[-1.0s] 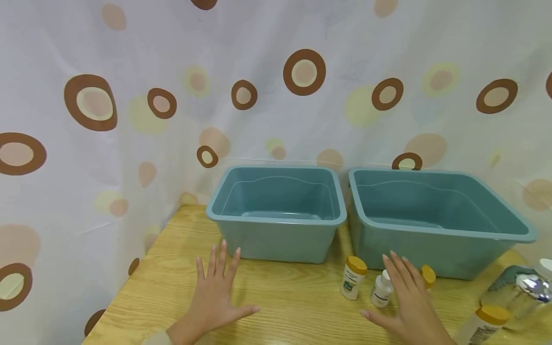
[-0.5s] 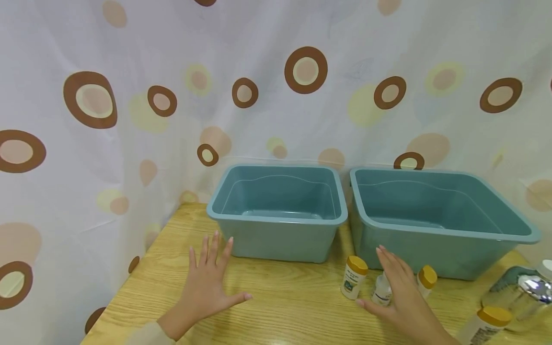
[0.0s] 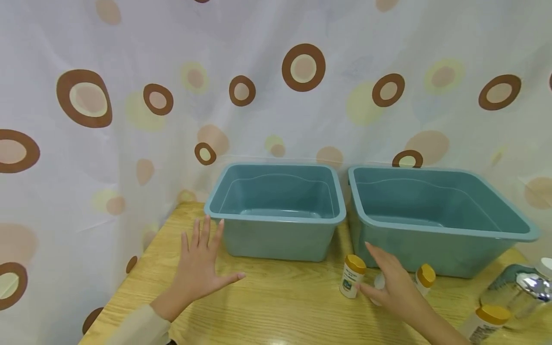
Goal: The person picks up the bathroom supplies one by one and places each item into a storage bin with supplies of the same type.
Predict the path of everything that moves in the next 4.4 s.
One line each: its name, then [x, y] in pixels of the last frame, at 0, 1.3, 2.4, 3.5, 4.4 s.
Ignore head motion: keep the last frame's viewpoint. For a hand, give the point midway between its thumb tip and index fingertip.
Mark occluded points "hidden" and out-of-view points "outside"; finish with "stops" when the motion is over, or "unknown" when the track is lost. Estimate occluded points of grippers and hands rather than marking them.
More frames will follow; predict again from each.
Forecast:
white bottle with orange cap: [352, 276] [352, 276] [352, 276] [348, 277] [347, 256]
left hand: [241, 241] [229, 207] [232, 203] [231, 203] unknown
right hand: [363, 259] [352, 258] [353, 264] [349, 262] [348, 241]

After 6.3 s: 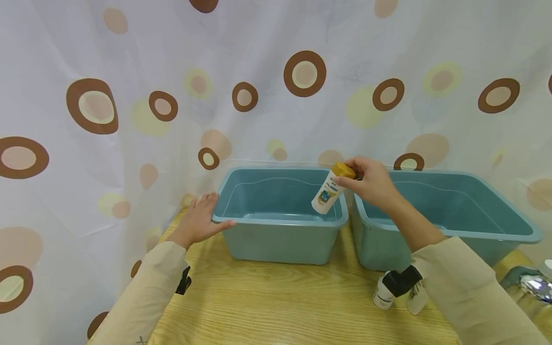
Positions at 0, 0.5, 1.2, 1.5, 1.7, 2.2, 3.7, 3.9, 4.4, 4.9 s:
white bottle with orange cap: [331, 189] [320, 188] [312, 198] [311, 204] [309, 208] [308, 214] stops
right hand: [341, 175] [327, 176] [316, 187] [313, 194] [313, 200] [314, 209] [320, 197] [320, 199] [323, 205] [328, 213]

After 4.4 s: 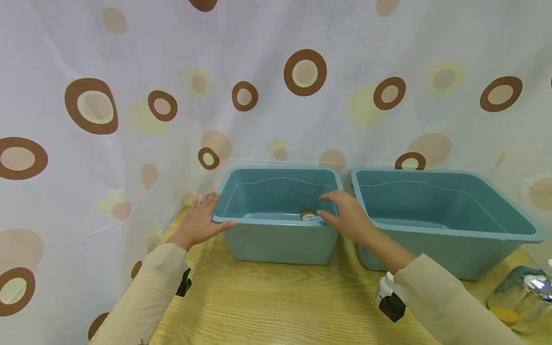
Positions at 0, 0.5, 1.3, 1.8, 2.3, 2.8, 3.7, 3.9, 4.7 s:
right hand: [324, 205] [329, 213] [346, 234] [357, 244] [367, 253] [379, 265] [384, 276] [385, 277] [386, 283]

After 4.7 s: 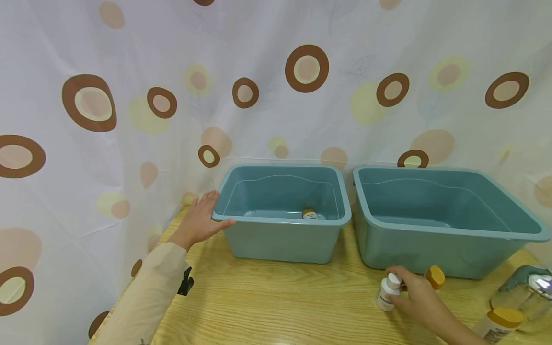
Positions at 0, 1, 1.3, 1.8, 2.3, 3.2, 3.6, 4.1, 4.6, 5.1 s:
small white bottle with white cap: [388, 292] [382, 291] [379, 286] [374, 279] [372, 268] [369, 255] [366, 249] [364, 237] [359, 219] [356, 209]
right hand: [388, 282] [380, 279] [379, 274] [373, 268] [372, 257] [370, 245] [369, 238] [368, 226] [364, 209] [361, 197]

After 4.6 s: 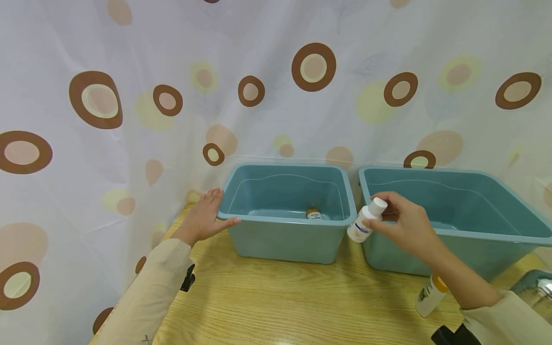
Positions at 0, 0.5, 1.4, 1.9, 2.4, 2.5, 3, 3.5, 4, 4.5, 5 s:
small white bottle with white cap: [367, 220] [364, 210] [340, 191] [330, 192] [331, 195] [330, 195] [324, 200] [321, 207] [318, 212] [317, 214] hidden
right hand: [370, 210] [368, 198] [345, 182] [336, 184] [336, 186] [335, 186] [326, 191] [323, 203] [320, 211] [320, 212] [318, 202]

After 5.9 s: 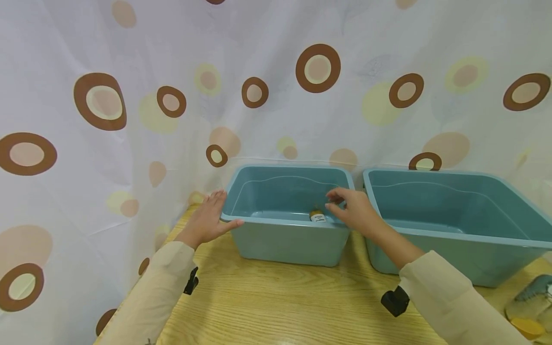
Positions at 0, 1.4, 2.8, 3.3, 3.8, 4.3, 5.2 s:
right hand: [331, 201] [357, 230] [394, 255] [407, 259] [419, 265] [428, 270] [436, 272]

